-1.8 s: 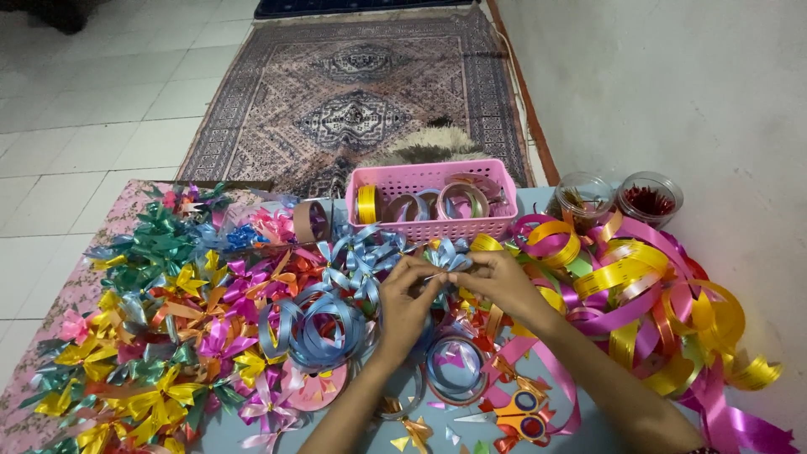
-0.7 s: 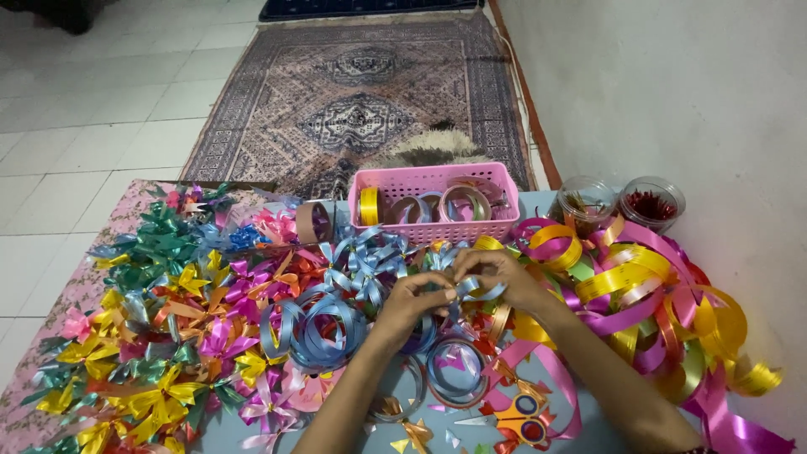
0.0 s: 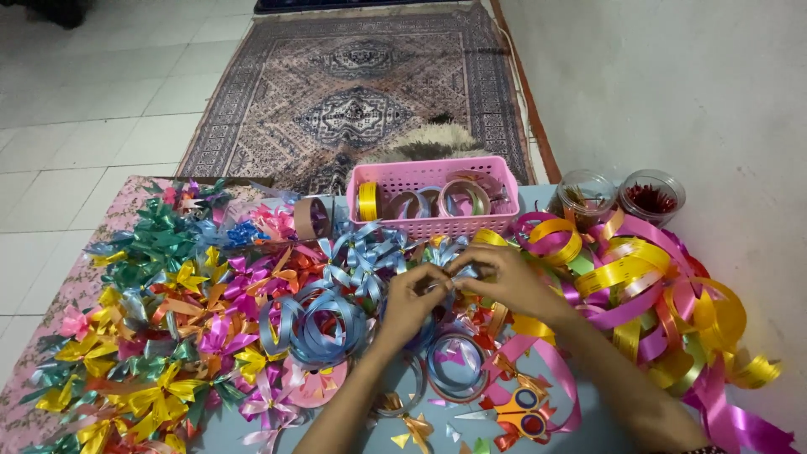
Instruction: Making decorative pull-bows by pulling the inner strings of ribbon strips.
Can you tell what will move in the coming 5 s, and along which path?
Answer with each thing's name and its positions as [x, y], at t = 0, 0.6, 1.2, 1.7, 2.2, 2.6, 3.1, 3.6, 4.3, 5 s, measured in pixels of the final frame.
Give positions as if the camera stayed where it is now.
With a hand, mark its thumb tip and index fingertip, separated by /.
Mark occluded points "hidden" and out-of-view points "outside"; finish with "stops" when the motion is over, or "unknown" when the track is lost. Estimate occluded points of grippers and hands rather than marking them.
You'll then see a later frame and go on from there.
left hand: [449, 287]/[449, 287] [447, 281]/[443, 271] [451, 278]/[449, 276] [450, 279]/[448, 276] [449, 279]/[447, 277] [448, 276]/[446, 276] [445, 277]/[444, 277] [446, 276]/[443, 277] [456, 276]/[451, 271] [452, 278]/[452, 276]

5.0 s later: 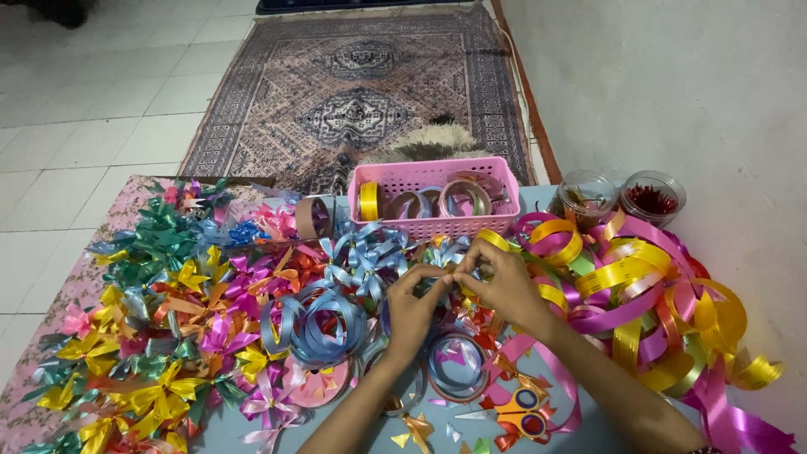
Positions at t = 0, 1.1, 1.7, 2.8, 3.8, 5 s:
right hand: [460, 279]/[467, 271] [459, 274]/[459, 280] [462, 259]/[449, 269] [455, 276]/[447, 272] stops

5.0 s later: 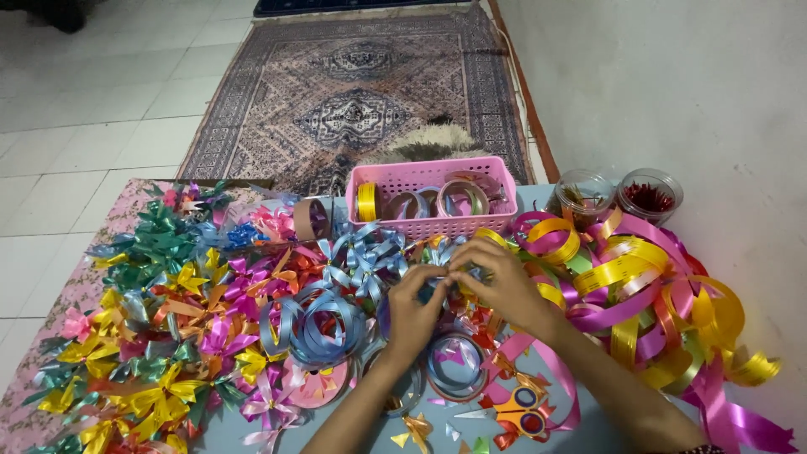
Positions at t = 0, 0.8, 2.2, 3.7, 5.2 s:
left hand: [449, 279]/[449, 276] [439, 275]/[442, 272] [447, 277]/[450, 277] [435, 270]/[440, 267] [458, 294]/[447, 299]

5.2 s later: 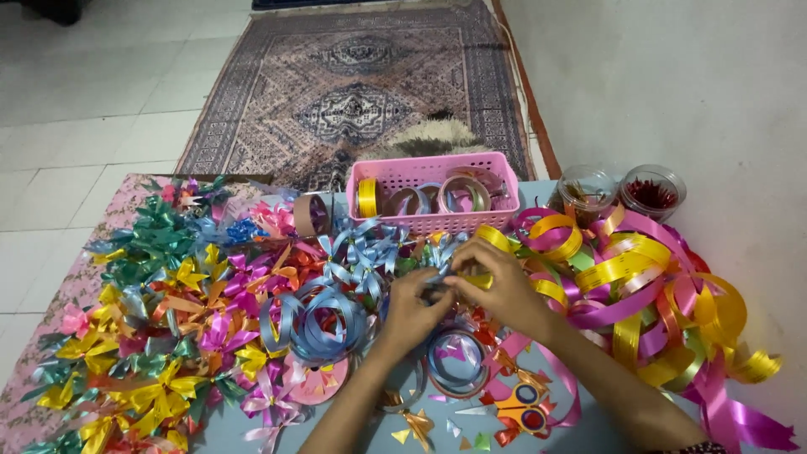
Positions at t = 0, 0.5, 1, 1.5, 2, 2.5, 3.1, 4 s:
left hand: [458, 292]/[447, 298] [448, 281]/[444, 308] [446, 282]/[440, 310] [451, 287]/[451, 293] [441, 276]/[442, 299] [436, 274]/[440, 276] [433, 276]/[437, 280] [434, 271]/[436, 256]
right hand: [448, 281]/[452, 270] [459, 276]/[452, 266] [462, 287]/[459, 280] [464, 280]/[448, 267] [467, 271]/[463, 262] [445, 278]/[446, 267] [449, 279]/[449, 277] [459, 280]/[454, 267]

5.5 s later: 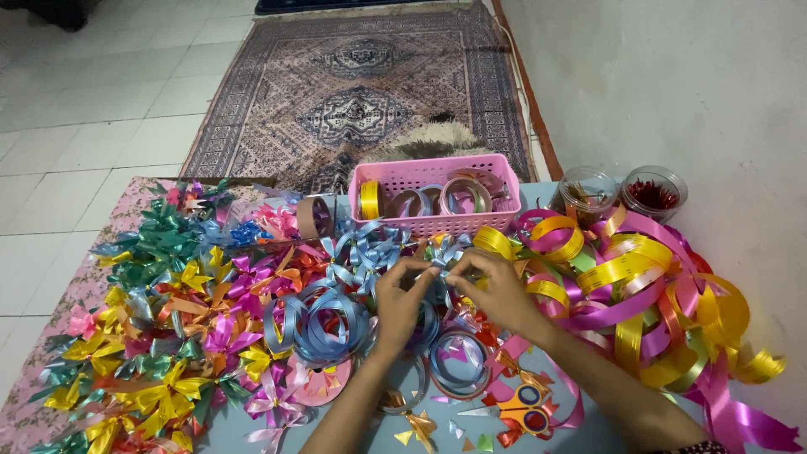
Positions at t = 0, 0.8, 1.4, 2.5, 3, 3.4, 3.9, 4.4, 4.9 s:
left hand: [437, 271]/[433, 267] [441, 270]/[435, 271] [442, 274]/[436, 277] [431, 267]/[425, 272] [425, 264]/[418, 265] [420, 258]/[413, 246] [427, 269]/[433, 259] [450, 285]/[460, 281] [447, 281]/[456, 280]
right hand: [449, 279]/[450, 277] [462, 273]/[463, 232] [455, 280]/[452, 278] [455, 281]/[455, 285] [458, 274]/[455, 266] [457, 268]/[447, 262] [470, 262]/[457, 249] [548, 217]/[539, 211] [502, 269]/[491, 267]

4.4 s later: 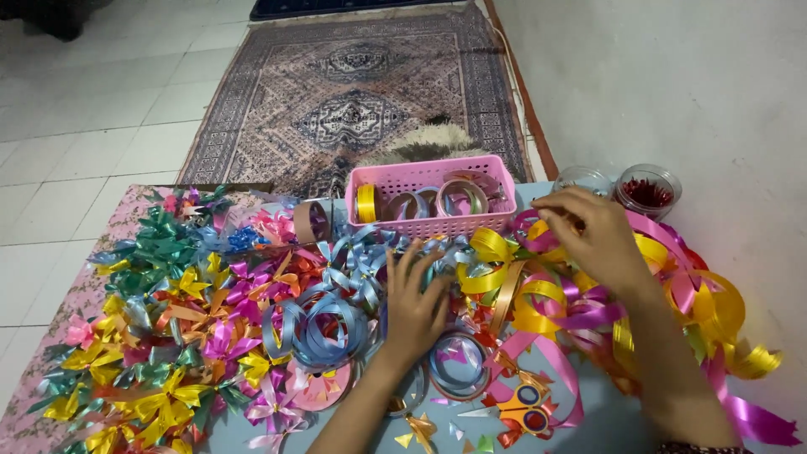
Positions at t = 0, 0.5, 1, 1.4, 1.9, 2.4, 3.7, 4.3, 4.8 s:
light blue ribbon strip: [458, 362] [458, 362] [459, 363] [480, 325] [493, 322] [471, 321] [458, 350] [470, 337] [455, 341]
left hand: [448, 286]/[457, 281] [444, 282]/[453, 280] [436, 276]/[445, 273] [465, 310]/[467, 275] [482, 330]/[485, 317] [477, 321]/[474, 325] [430, 298]/[440, 292] [474, 325]/[465, 328] [470, 320]/[471, 312]
right hand: [544, 215]/[534, 209] [499, 269]/[488, 266] [452, 333]/[447, 331] [481, 285]/[486, 278] [521, 267]/[527, 249] [488, 295]/[484, 288] [513, 291]/[505, 289] [483, 312]/[484, 299] [482, 313]/[479, 303]

